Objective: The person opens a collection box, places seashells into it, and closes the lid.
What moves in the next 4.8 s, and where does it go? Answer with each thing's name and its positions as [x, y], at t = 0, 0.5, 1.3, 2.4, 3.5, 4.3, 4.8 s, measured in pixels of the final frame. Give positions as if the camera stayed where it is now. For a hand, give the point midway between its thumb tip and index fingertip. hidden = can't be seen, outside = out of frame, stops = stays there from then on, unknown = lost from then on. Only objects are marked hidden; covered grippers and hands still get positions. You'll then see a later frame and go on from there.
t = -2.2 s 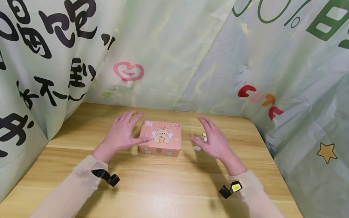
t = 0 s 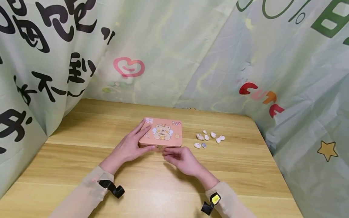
right hand: [167, 157] [164, 156] [161, 154] [166, 147] [193, 129] [185, 126] [184, 120]

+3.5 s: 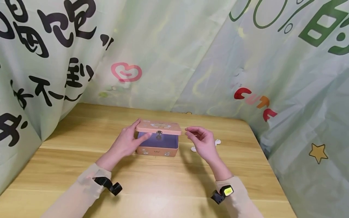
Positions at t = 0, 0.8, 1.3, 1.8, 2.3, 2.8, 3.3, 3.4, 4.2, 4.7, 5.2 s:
pink tin box with hinged lid: [158, 139] [158, 139] [158, 136] [159, 132] stops
left hand: [148, 125] [146, 121] [148, 119] [148, 114] [149, 113] [149, 113] [150, 114] [150, 114] [149, 117] [150, 118] [147, 120]
right hand: [189, 132] [181, 129] [181, 123] [179, 116] [176, 114] [176, 114] [175, 116] [175, 116] [176, 118] [176, 118] [180, 118]

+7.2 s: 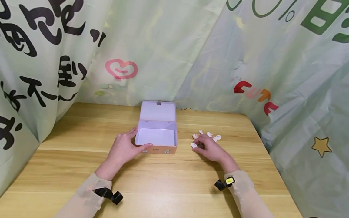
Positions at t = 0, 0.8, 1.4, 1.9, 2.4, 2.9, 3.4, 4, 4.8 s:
flat white oval seashell: [194, 145] [188, 133] [168, 126] [162, 128] [158, 128] [141, 138] stops
right hand: [196, 148] [189, 134] [169, 128] [163, 131] [160, 132] [162, 130] [173, 127] [194, 127] [196, 138]

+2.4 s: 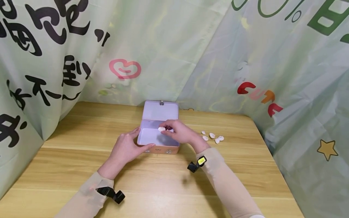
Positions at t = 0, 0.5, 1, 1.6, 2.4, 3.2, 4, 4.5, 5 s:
flat white oval seashell: [161, 129] [144, 138] stops
cream ridged conch shell: [200, 137] [200, 137] [200, 137] [200, 137] [199, 137] [197, 130] [178, 124] [168, 126] [161, 129]
right hand: [163, 132] [164, 130] [176, 128] [197, 128] [199, 139] [197, 130] [179, 123] [168, 127] [162, 130]

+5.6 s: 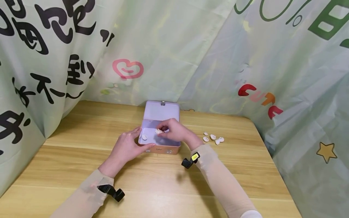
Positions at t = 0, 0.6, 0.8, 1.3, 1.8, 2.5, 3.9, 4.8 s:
cream ridged conch shell: [159, 131] [177, 144] stops
white clam seashell: [206, 139] [206, 139] [206, 139] [206, 139] [206, 138] [206, 135] [189, 126] [181, 124]
right hand: [160, 134] [165, 131] [172, 128] [201, 129] [207, 138] [207, 137] [189, 127] [183, 126]

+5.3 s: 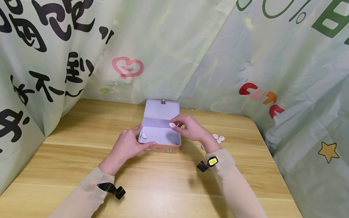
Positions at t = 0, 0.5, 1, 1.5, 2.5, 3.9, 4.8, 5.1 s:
white clam seashell: [172, 125] [168, 126] [162, 128] [164, 133] stops
tiny white seashell: hidden [206, 132] [206, 132] [206, 132] hidden [206, 132] [194, 126] [188, 126]
right hand: [174, 126] [170, 127] [165, 130] [163, 132] [200, 128] [207, 133] [194, 127] [188, 128]

